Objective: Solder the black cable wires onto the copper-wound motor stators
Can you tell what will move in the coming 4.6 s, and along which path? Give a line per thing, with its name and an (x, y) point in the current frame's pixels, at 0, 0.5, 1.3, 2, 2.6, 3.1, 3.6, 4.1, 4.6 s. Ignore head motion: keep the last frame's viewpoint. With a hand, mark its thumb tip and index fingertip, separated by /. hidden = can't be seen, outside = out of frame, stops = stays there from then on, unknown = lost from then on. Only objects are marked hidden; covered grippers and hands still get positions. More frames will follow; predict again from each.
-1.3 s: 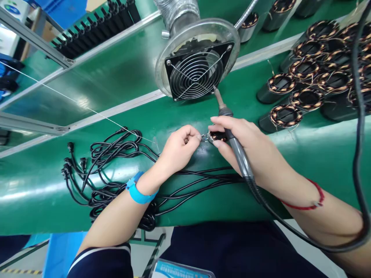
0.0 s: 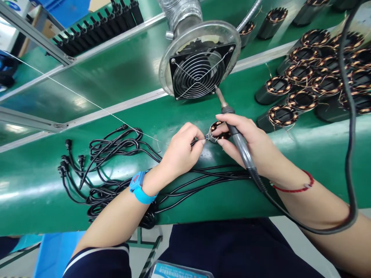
soldering iron: (238, 139) (259, 143) (272, 172) (267, 161) (242, 144) (237, 144) (239, 145) (242, 144) (253, 145)
thin silver solder wire: (101, 109) (107, 114) (117, 118) (119, 119) (117, 118) (114, 116) (120, 98) (115, 104) (117, 112)
left hand: (200, 140)/(201, 145) (201, 138)/(200, 140) (200, 139)/(200, 141) (200, 137)/(200, 140) (200, 137)/(200, 139) (208, 137)/(203, 140) (211, 141)/(216, 141) (203, 140)/(206, 145) (200, 142)/(205, 145)
right hand: (218, 140)/(213, 118) (231, 136)/(226, 114) (243, 162)/(240, 157) (238, 155)/(235, 142) (221, 145)/(217, 122) (218, 141)/(214, 123) (216, 141)/(214, 121) (223, 143)/(216, 122) (229, 139)/(226, 117)

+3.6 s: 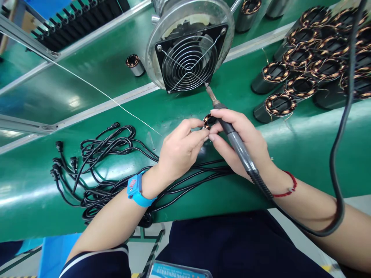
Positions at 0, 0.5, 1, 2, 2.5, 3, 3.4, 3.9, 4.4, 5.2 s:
soldering iron: (234, 137) (237, 137) (249, 137) (281, 178) (272, 142) (226, 135) (236, 137) (232, 134) (247, 131) (260, 137)
copper-wound motor stator: (211, 123) (211, 123) (214, 124) (216, 124) (216, 124) (209, 128) (217, 134) (214, 134) (156, 106) (155, 103)
bundled black power cable: (110, 144) (110, 144) (111, 144) (114, 142) (112, 142) (110, 143) (113, 141) (110, 142) (96, 150) (107, 144)
thin silver solder wire: (101, 93) (96, 100) (100, 108) (107, 114) (102, 112) (89, 119) (93, 116) (89, 112) (62, 113) (94, 93)
left hand: (205, 135)/(211, 135) (197, 134)/(201, 140) (195, 137)/(200, 139) (196, 138)/(200, 141) (197, 138)/(201, 139) (201, 135)/(196, 138) (207, 133)/(200, 136) (211, 135)/(210, 146) (127, 94)/(134, 96) (206, 140)/(203, 144)
right hand: (210, 135)/(207, 113) (218, 137)/(209, 115) (224, 132)/(220, 108) (250, 167)/(246, 158) (234, 133)/(222, 111) (217, 134)/(202, 117) (214, 141)/(209, 117) (215, 127)/(208, 110) (226, 128)/(224, 105) (231, 129)/(225, 113)

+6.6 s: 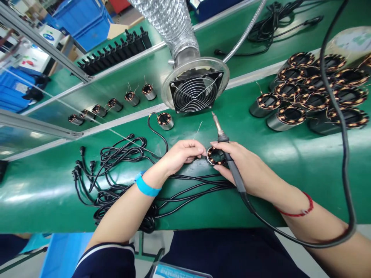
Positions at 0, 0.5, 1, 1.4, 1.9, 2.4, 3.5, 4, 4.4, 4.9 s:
soldering iron: (231, 162) (235, 157) (235, 158) (234, 157) (278, 149) (277, 150) (249, 163) (268, 151) (270, 157) (274, 165)
copper-wound motor stator: (217, 156) (220, 151) (220, 150) (221, 149) (228, 144) (225, 144) stops
thin silver solder wire: (113, 131) (113, 137) (116, 134) (119, 133) (120, 128) (122, 126) (118, 130) (117, 135) (123, 136) (125, 138)
left hand: (208, 148)/(204, 153) (202, 150)/(201, 158) (214, 152)/(209, 153) (213, 159)/(213, 165) (219, 176)/(213, 177) (216, 158)/(216, 165) (224, 164)/(215, 166) (208, 148)/(206, 150) stops
right hand: (215, 163)/(209, 148) (219, 157)/(216, 140) (220, 155)/(216, 140) (221, 154)/(215, 141) (247, 143)/(248, 124) (245, 149)/(251, 129) (226, 163)/(226, 143) (241, 143)/(241, 122) unknown

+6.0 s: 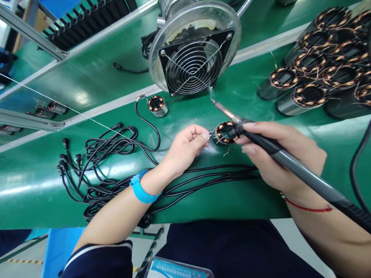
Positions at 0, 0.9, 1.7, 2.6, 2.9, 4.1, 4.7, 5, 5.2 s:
soldering iron: (277, 151) (243, 145) (243, 145) (244, 145) (248, 142) (294, 188) (285, 173) (284, 155) (258, 149)
bundled black power cable: (110, 191) (102, 197) (104, 195) (104, 196) (105, 195) (112, 191) stops
thin silver solder wire: (101, 125) (90, 120) (92, 122) (94, 122) (97, 122) (108, 126) (106, 126) stops
left hand: (210, 133)/(207, 138) (204, 133)/(201, 137) (201, 131)/(199, 135) (202, 140)/(205, 142) stops
right hand: (240, 146)/(241, 126) (218, 139)/(213, 116) (218, 139)/(212, 116) (218, 139)/(214, 115) (225, 136)/(220, 112) (259, 174)/(253, 167) (246, 160)/(245, 144) (242, 142)/(235, 115) (225, 147)/(229, 116)

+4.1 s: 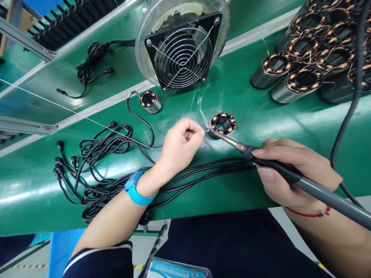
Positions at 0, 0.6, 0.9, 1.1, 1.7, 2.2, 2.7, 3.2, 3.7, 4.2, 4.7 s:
soldering iron: (288, 173) (278, 159) (276, 140) (251, 136) (245, 135) (246, 140) (249, 142) (235, 125) (287, 172) (284, 180) (285, 179)
bundled black power cable: (106, 189) (105, 191) (103, 191) (103, 190) (101, 191) (100, 193) (100, 195) (99, 194) (101, 194) (105, 190) (105, 189)
thin silver solder wire: (97, 123) (95, 123) (93, 123) (93, 123) (89, 118) (87, 115) (87, 107) (85, 115) (89, 115) (98, 119) (98, 119)
left hand: (200, 134)/(200, 136) (200, 133)/(200, 135) (200, 132)/(200, 135) (198, 133)/(201, 135) (205, 132)/(203, 136) (211, 138)/(216, 138) (199, 135)/(205, 138) (193, 134)/(199, 135) stops
right hand: (253, 162)/(246, 155) (240, 149)/(237, 132) (234, 131)/(225, 102) (219, 138)/(220, 105) (221, 135)/(221, 110) (217, 137)/(219, 110) (224, 141)/(214, 116) (214, 123)/(211, 99) (241, 156)/(242, 139) (247, 165)/(244, 159) (246, 163)/(243, 156)

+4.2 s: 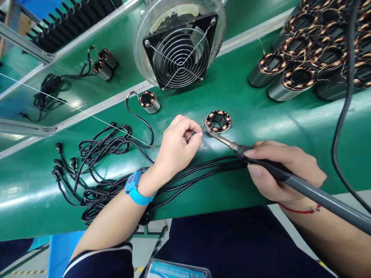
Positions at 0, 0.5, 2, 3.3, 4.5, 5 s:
soldering iron: (282, 175) (283, 173) (228, 131) (262, 124) hidden hidden
copper-wound motor stator: (218, 123) (218, 123) (216, 124) (159, 115) (128, 47) (128, 47)
bundled black power cable: (107, 143) (107, 143) (107, 143) (107, 143) (104, 146) (19, 51)
bundled black power cable: (105, 189) (106, 189) (103, 191) (95, 160) (106, 153) (43, 72)
thin silver solder wire: (97, 119) (99, 119) (88, 120) (35, 153) (4, 152) hidden
left hand: (195, 134)/(200, 136) (194, 133)/(199, 135) (199, 130)/(194, 134) (143, 104)/(144, 102) (96, 137)/(96, 130) outside
right hand: (246, 161)/(242, 155) (245, 160)/(241, 152) (215, 133)/(206, 107) (235, 123)/(232, 98) unknown

